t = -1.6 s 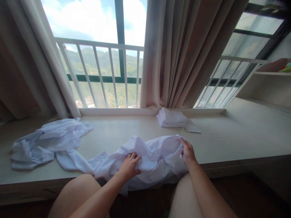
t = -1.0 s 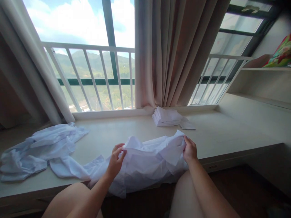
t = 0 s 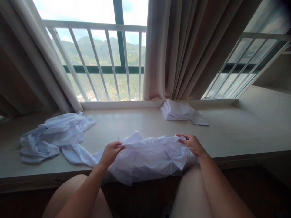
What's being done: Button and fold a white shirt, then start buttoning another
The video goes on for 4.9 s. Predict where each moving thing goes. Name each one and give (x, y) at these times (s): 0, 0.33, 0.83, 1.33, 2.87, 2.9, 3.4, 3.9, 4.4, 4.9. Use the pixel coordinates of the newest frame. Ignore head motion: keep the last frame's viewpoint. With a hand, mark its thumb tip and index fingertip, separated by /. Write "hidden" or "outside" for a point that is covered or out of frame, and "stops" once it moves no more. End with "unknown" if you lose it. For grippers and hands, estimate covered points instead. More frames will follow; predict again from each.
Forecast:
white button-up shirt: (148, 159) (146, 159) (147, 127) (148, 154) (140, 151) (140, 151) (139, 152) (141, 150) (140, 146) (141, 146)
left hand: (126, 146)/(125, 147) (120, 140)/(119, 142) (57, 21)/(61, 45) (87, 45)/(77, 59) (109, 165)/(106, 165) (109, 165)/(106, 165) (112, 153)/(110, 157) (131, 137)/(129, 140) (136, 154)/(133, 155) (138, 153)/(136, 155)
right hand: (177, 140)/(176, 136) (175, 138)/(176, 139) (236, 33)/(224, 49) (201, 50)/(202, 59) (177, 159)/(179, 157) (177, 159)/(179, 157) (171, 153)/(173, 156) (156, 136)/(155, 140) (142, 150)/(140, 147) (144, 151)/(147, 152)

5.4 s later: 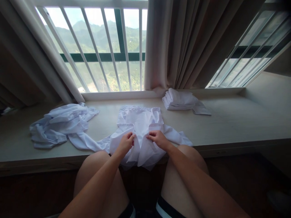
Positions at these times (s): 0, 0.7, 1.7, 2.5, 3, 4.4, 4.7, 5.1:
right hand: (146, 136)/(147, 140) (141, 135)/(142, 136) (141, 138)/(141, 138) stops

